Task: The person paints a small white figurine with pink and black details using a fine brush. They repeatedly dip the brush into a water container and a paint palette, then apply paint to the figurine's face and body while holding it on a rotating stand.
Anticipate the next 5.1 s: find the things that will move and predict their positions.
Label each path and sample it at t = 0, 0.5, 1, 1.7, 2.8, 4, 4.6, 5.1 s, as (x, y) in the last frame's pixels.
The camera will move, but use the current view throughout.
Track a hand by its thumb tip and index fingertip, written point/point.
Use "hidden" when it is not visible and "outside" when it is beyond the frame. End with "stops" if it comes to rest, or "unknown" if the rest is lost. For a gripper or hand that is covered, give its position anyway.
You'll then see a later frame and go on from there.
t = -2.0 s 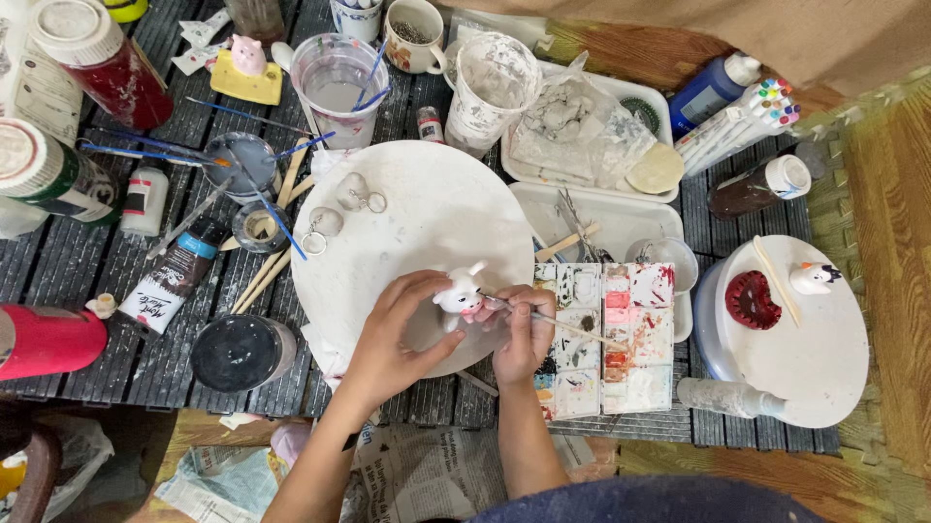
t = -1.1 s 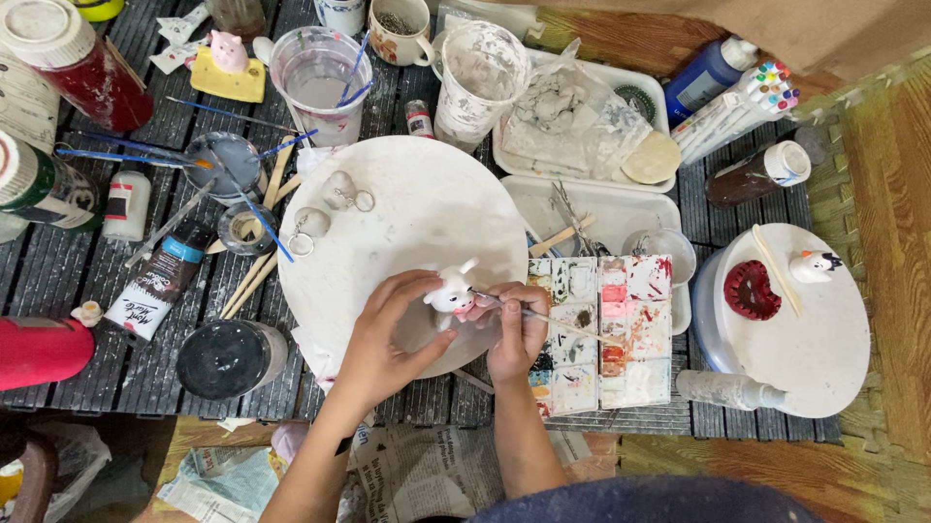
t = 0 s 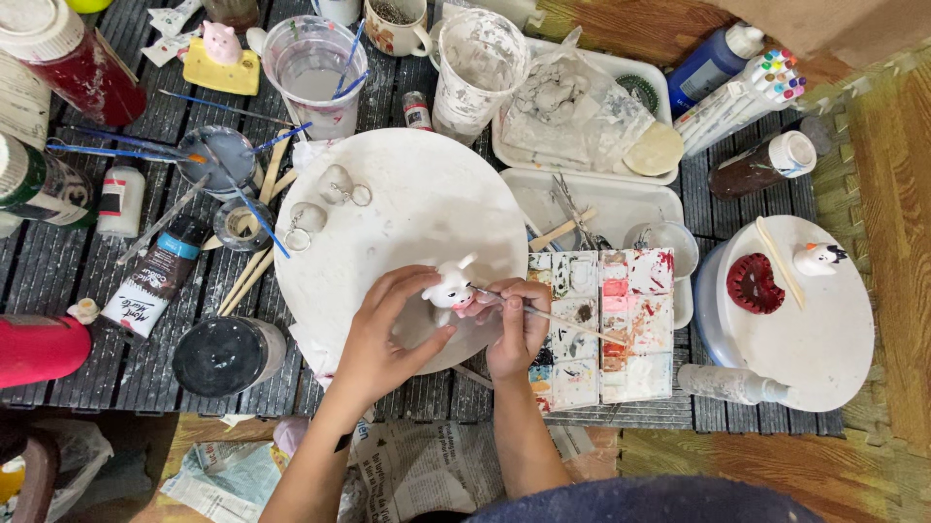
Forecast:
white and pink animal figurine: (452, 289) (454, 290) (453, 289) (451, 290) (389, 340) stops
large white round turntable: (402, 248) (402, 248) (402, 248) (402, 248) (402, 248) (402, 248) (397, 257) (394, 265)
fine brush with pale wooden handle: (545, 314) (547, 314) (546, 314) (545, 313) (592, 383) (501, 361) (542, 367) (571, 372)
left hand: (449, 334)/(437, 279) (448, 332)/(438, 279) (449, 332)/(436, 279) (448, 332)/(435, 279) (411, 403)/(399, 373) (372, 430)/(364, 409) (397, 421)/(378, 385) (419, 416)/(404, 377)
right hand: (516, 299)/(508, 291) (515, 297)/(506, 290) (514, 295)/(504, 290) (516, 297)/(510, 290) (577, 360)/(570, 352) (504, 361)/(494, 356) (542, 360)/(534, 363) (583, 365)/(563, 357)

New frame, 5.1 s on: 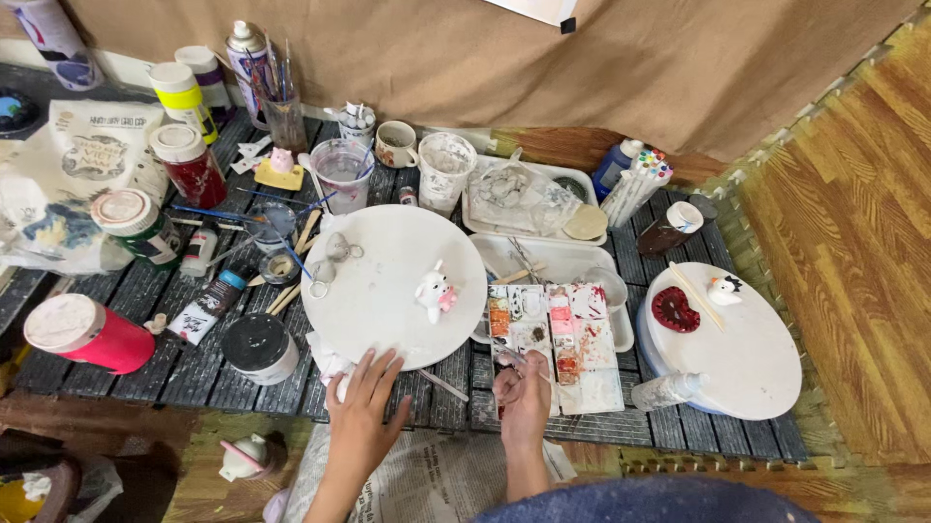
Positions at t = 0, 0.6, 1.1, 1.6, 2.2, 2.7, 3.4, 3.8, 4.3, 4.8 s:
fine brush with pale wooden handle: (529, 369) (518, 364) (507, 360) (516, 348) (417, 176) (300, 205) hidden hidden hidden hidden
thin blue paintbrush: (276, 198) (276, 198) (276, 198) (276, 198) (276, 198) (276, 198) (240, 188) (229, 170) (248, 138) (264, 181)
left hand: (407, 403)/(396, 360) (381, 398)/(360, 353) (375, 393)/(347, 346) (375, 392)/(358, 353) (379, 398)/(368, 366) (384, 401)/(372, 366) (386, 398)/(375, 366) stops
right hand: (538, 361)/(523, 359) (526, 364)/(523, 365) (526, 365)/(517, 364) (519, 341)/(515, 348) (423, 176)/(423, 177) (295, 206)/(299, 199) (256, 222)/(242, 204) (206, 182)/(219, 178) (246, 134)/(256, 135) (267, 180)/(271, 174)

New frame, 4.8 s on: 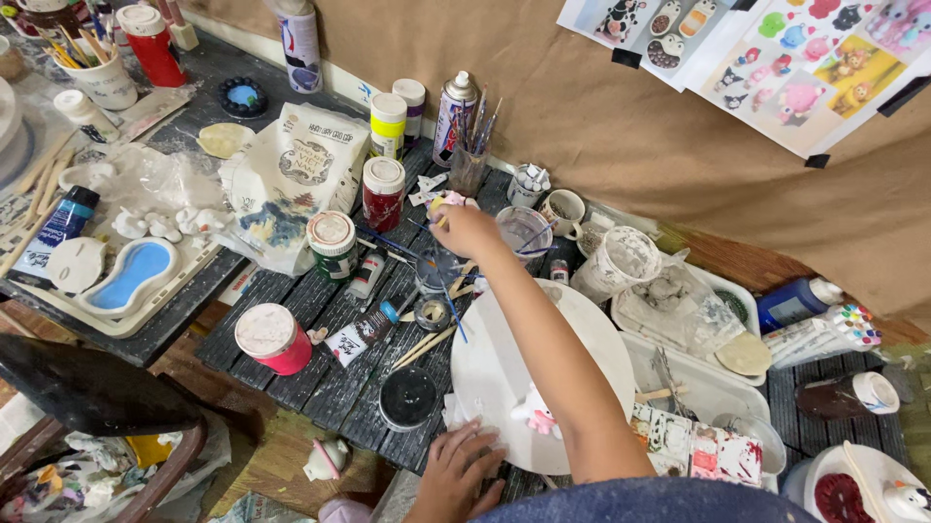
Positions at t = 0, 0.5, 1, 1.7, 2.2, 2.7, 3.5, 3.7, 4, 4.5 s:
blue paintbrush with long metal ferrule: (455, 317) (455, 317) (455, 317) (455, 317) (455, 317) (455, 317) (406, 321) (407, 317) (406, 308) (421, 286)
left hand: (499, 483)/(501, 451) (493, 470)/(502, 454) (490, 473)/(504, 455) (498, 484)/(500, 452) (496, 482)/(498, 451) (480, 513)/(481, 485) (402, 334)/(392, 335) (399, 331)/(389, 336) (398, 316)/(385, 322) (428, 297)/(416, 294)
right hand: (434, 228)/(438, 222) (453, 238)/(452, 230) (455, 232)/(455, 228) (480, 250)/(477, 252) (505, 243)/(499, 244) (488, 249)/(486, 248) (476, 258)/(468, 253) (471, 277)/(464, 266) (479, 298)/(469, 280) (432, 289)/(424, 277)

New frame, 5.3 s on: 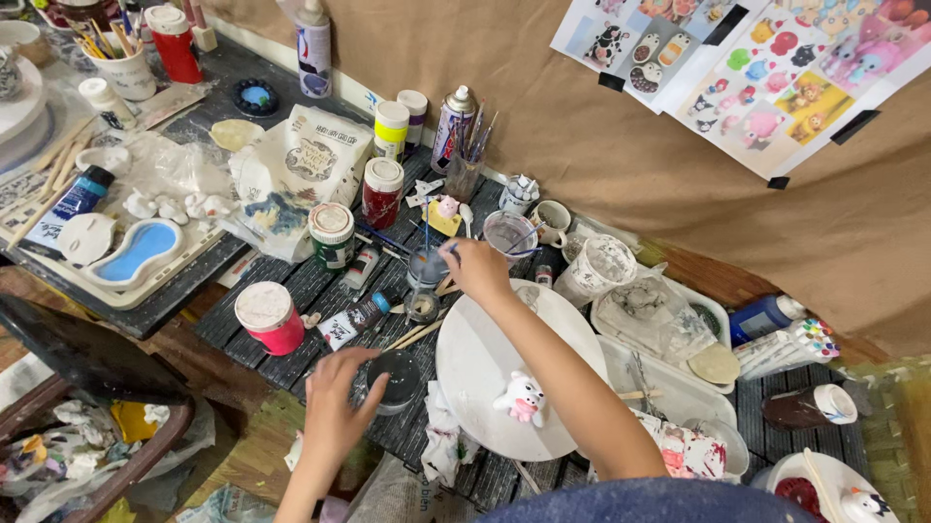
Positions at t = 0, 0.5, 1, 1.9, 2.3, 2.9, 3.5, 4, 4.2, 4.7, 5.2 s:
blue paintbrush with long metal ferrule: (454, 253) (479, 258) (561, 486) outside outside outside outside outside outside outside outside
crumpled paint-stained tissue: (445, 439) (445, 439) (445, 439) (441, 445) (452, 446) (481, 440) stops
left hand: (383, 377)/(372, 352) (366, 436)/(352, 416) (429, 467)/(419, 432) (434, 461)/(424, 438) (435, 467)/(427, 441) outside/(549, 522) outside/(583, 485) outside/(586, 481) stops
right hand: (443, 256)/(442, 254) (458, 256)/(461, 253) (528, 422)/(533, 420) (492, 494)/(487, 484) (523, 493)/(516, 483) outside outside outside outside outside outside

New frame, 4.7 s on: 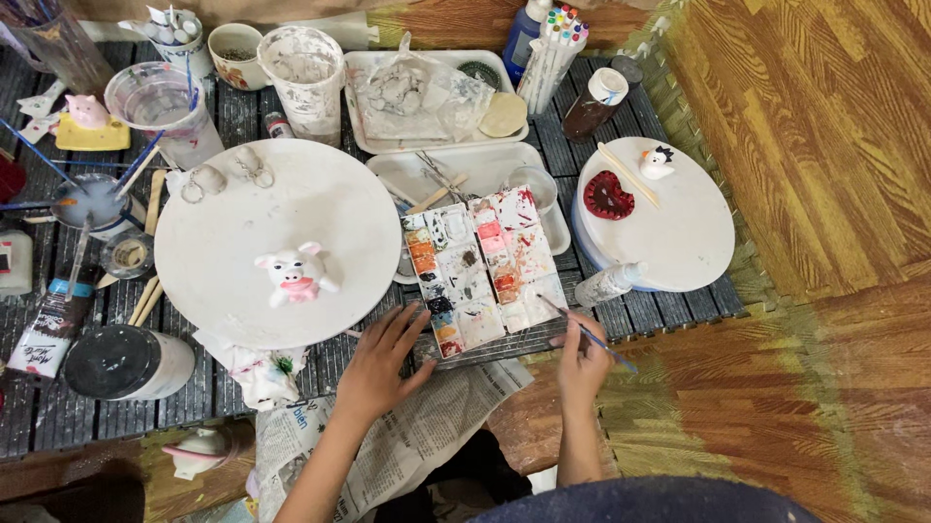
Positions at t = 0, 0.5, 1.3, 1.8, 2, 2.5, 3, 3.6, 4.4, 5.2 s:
blue paintbrush with long metal ferrule: (589, 334) (588, 336) (607, 343) (580, 324) (447, 292) (404, 272) (406, 271) (406, 279) (411, 284) (406, 292)
left hand: (432, 363)/(424, 312) (432, 363)/(425, 314) (433, 362)/(425, 313) (350, 374)/(334, 347) (322, 373)/(299, 347) stops
right hand: (571, 324)/(570, 315) (569, 323)/(567, 315) (579, 327)/(574, 322) (540, 310)/(537, 308) (430, 285)/(426, 289) (376, 264)/(372, 270) (375, 263)/(372, 269) (372, 272)/(372, 275) (374, 277)/(377, 276) (366, 286)/(371, 279)

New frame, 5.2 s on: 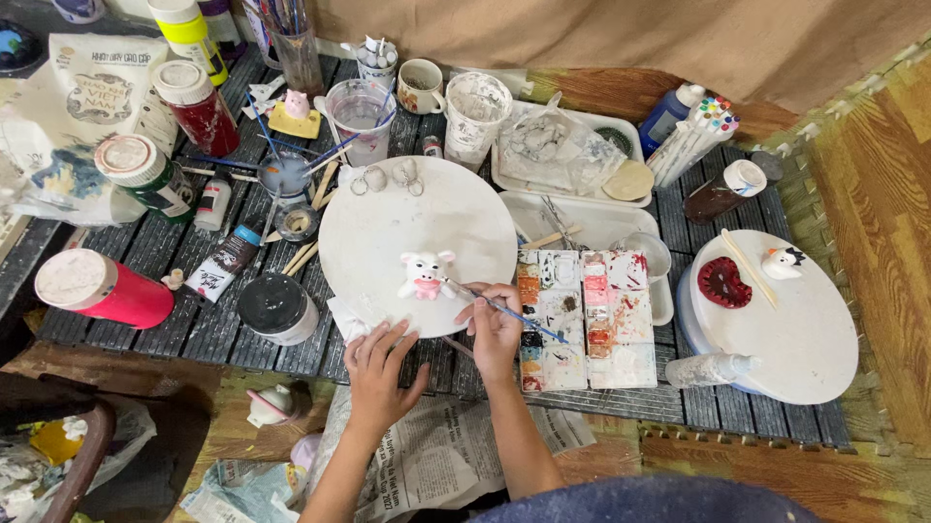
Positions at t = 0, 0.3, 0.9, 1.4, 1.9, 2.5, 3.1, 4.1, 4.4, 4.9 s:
blue paintbrush with long metal ferrule: (512, 314) (510, 318) (514, 305) (513, 301) (513, 301) (515, 301) (514, 302) (674, 403) (528, 330) (515, 324)
left hand: (422, 366)/(413, 335) (424, 367)/(413, 335) (423, 367)/(413, 336) (423, 367)/(414, 336) (423, 367)/(414, 336) (424, 368)/(415, 336) (424, 367)/(415, 336) (446, 371)/(440, 335) (454, 373)/(453, 343) (453, 371)/(450, 351)
right hand: (478, 299)/(484, 294) (473, 304)/(480, 298) (475, 296)/(481, 289) (474, 294)/(482, 287) (474, 293)/(481, 287) (477, 294)/(484, 289) (475, 294)/(482, 288) (638, 376)/(636, 373) (509, 319)/(506, 312) (478, 303)/(484, 296)

